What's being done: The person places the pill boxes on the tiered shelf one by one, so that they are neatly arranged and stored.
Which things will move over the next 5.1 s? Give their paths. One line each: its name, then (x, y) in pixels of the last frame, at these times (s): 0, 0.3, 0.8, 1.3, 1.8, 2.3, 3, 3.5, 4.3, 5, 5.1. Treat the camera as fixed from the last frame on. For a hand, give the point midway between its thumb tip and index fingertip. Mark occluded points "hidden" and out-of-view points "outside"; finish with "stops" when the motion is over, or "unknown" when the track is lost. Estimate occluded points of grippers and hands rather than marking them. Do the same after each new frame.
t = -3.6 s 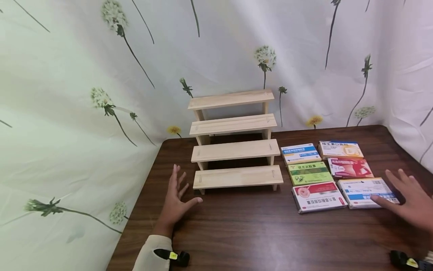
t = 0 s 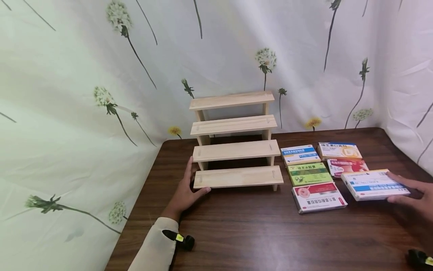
white pill box with blue stripe: (375, 184) (367, 171) (337, 143) (323, 123) (303, 113) (283, 104) (252, 95) (227, 97) (213, 97) stops
right hand: (375, 180) (370, 170) (342, 143) (323, 124) (305, 111) (284, 103) (252, 94) (226, 95) (213, 98) (210, 101) (210, 101)

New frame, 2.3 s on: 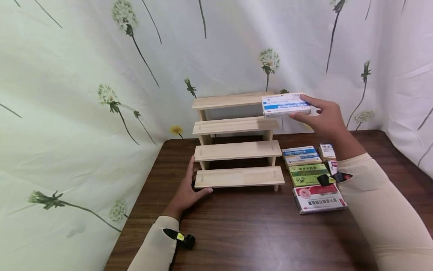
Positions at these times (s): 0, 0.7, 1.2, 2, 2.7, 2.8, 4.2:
white pill box with blue stripe: (286, 105) (255, 95) (230, 97) (216, 97) stops
right hand: (287, 104) (255, 94) (228, 95) (215, 98) (213, 101) (213, 101) (248, 98)

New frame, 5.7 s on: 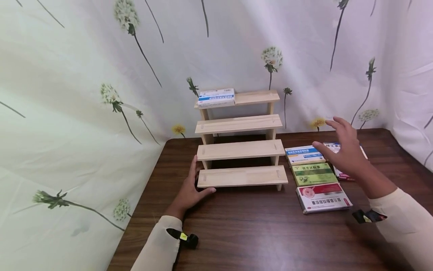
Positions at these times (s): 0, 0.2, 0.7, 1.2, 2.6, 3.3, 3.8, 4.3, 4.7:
red pill box: (342, 174) (342, 174) (342, 174) (342, 174) (342, 174) (358, 172) (361, 173) (363, 174) (366, 171)
right hand: (311, 132) (314, 140) (320, 155) (336, 157) (355, 168) (352, 170) (353, 170) (355, 170) (359, 169)

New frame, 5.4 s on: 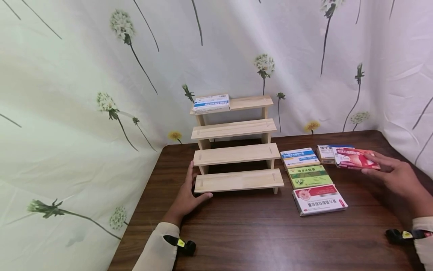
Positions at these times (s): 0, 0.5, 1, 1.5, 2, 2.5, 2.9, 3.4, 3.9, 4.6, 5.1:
red pill box: (356, 159) (351, 150) (344, 139) (330, 128) (309, 119) (296, 110) (286, 101) (274, 96) (266, 97) (256, 98) (252, 99)
right hand: (357, 159) (350, 150) (344, 140) (328, 128) (307, 118) (294, 108) (284, 99) (272, 94) (263, 96) (253, 97) (249, 97)

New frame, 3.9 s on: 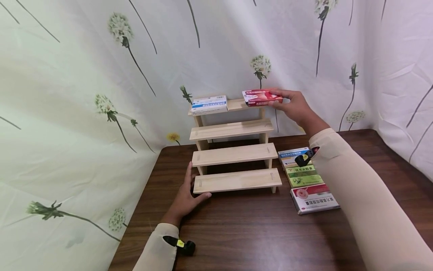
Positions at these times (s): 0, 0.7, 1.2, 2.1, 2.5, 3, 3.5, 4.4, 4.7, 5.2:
red pill box: (262, 97) (253, 98) (249, 100) stops
right hand: (260, 96) (250, 97) (246, 98) (249, 99) (254, 101) (264, 108) unknown

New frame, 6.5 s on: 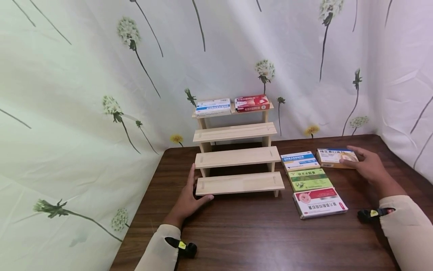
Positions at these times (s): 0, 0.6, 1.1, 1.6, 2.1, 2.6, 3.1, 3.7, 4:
white and orange pill box: (337, 157) (337, 157) (338, 158) (339, 158) (341, 158) (341, 157) (342, 155) (336, 148) (333, 142)
right hand: (337, 151) (337, 155) (338, 157) (338, 157) (339, 156) (340, 155) (340, 152) (335, 146) (331, 139)

